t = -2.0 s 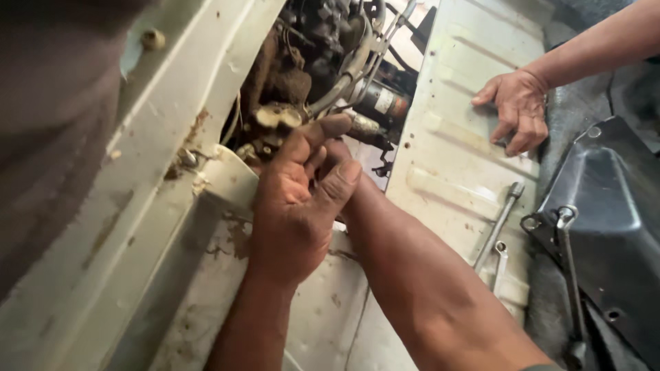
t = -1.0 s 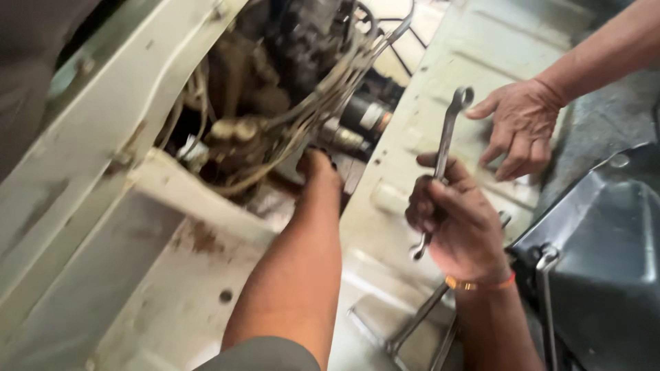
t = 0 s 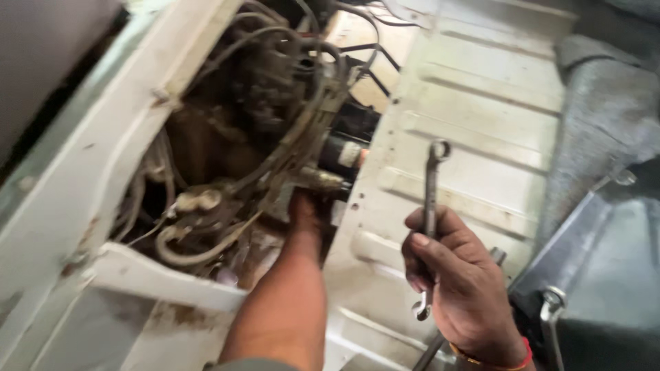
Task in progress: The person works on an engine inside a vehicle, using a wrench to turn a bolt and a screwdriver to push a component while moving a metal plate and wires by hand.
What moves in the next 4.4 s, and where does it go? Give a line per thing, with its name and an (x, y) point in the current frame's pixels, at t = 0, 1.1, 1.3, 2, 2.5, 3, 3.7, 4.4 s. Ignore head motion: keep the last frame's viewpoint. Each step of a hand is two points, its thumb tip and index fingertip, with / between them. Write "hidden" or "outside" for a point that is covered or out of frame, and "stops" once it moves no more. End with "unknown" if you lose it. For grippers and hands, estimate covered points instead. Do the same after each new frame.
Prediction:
silver double-ended ring wrench: (429, 229) (510, 201) (490, 196) (489, 196) (489, 197) (466, 196) (440, 196) (442, 196)
left hand: (300, 173)/(310, 167) (286, 175)/(291, 166) (290, 169)/(296, 160) (298, 172)/(307, 163) stops
right hand: (420, 237)/(411, 223) (500, 195)/(521, 164) (489, 198)/(502, 166) (486, 193)/(502, 163) (482, 196)/(499, 162) (461, 200)/(485, 168) (428, 205)/(453, 166) (429, 207)/(456, 170)

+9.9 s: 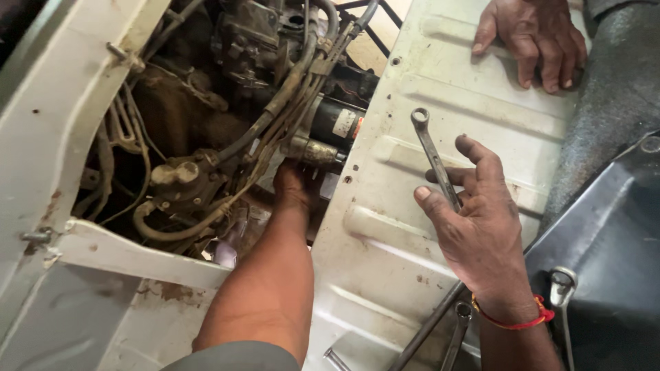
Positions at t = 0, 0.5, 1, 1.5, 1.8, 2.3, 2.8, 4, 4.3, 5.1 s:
silver double-ended ring wrench: (442, 179) (442, 177) (441, 174) (442, 174) (442, 177) (442, 176) (470, 171) (471, 183) stops
left hand: (293, 149)/(304, 142) (294, 152)/(305, 144) (293, 150)/(304, 143) (295, 151)/(307, 141) (294, 151)/(307, 142) (295, 149)/(304, 144) (278, 147)/(283, 145) (203, 319)/(200, 299) (195, 323)/(197, 297) (204, 312)/(203, 290)
right hand: (422, 192)/(458, 146) (419, 191)/(455, 142) (421, 190)/(459, 143) (422, 191)/(458, 143) (419, 194)/(455, 144) (419, 195)/(459, 146) (442, 176)/(478, 148) (293, 152)/(282, 141) (301, 160)/(290, 143) (293, 149)/(280, 138)

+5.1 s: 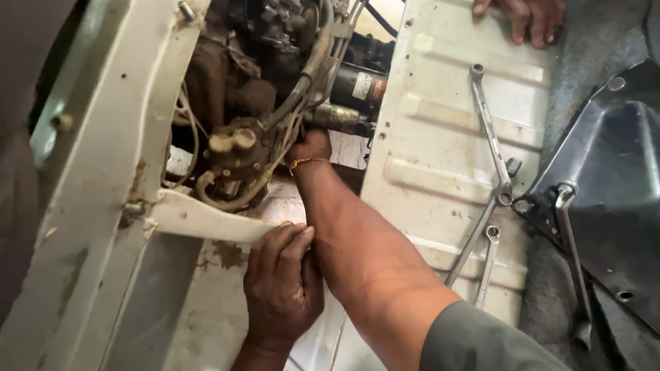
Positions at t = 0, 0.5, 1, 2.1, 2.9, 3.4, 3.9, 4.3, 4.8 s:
left hand: (306, 252)/(308, 230) (329, 246)/(322, 221) (311, 127)/(316, 121) (308, 123)/(317, 116) (313, 118)/(319, 110) (312, 118)/(322, 110) (310, 116)/(322, 105) (295, 113)/(307, 105) (292, 114)/(307, 107)
right hand: (307, 121)/(295, 110) (326, 99)/(326, 85) (397, 38)/(415, 11) (387, 43)/(399, 19) (383, 47)/(394, 23) stops

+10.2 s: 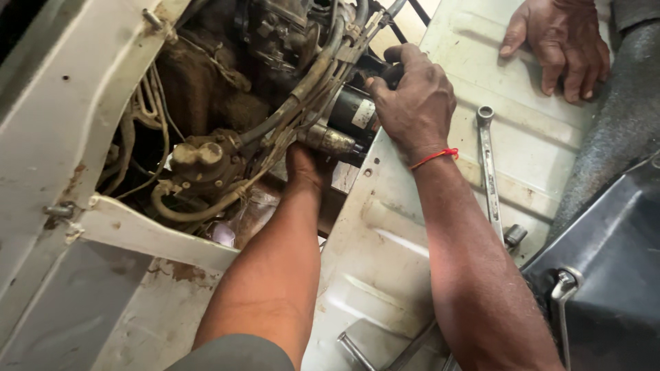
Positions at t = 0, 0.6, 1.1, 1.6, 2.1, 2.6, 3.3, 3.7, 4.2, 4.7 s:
left hand: (300, 129)/(317, 120) (303, 133)/(319, 125) (304, 134)/(320, 128) (307, 138)/(323, 130) (321, 151)/(321, 146) (318, 136)/(322, 128) (319, 139)/(332, 134) (323, 142)/(326, 136) (349, 160)/(358, 153) (355, 180)/(345, 183)
right hand: (371, 80)/(387, 59) (372, 81)/(386, 59) (371, 81)/(388, 59) (371, 81)/(386, 61) (374, 80)/(388, 62) (374, 79)/(387, 65) (377, 81)/(388, 69) (377, 82)/(388, 71) (374, 81)/(389, 66) (377, 83)/(389, 72)

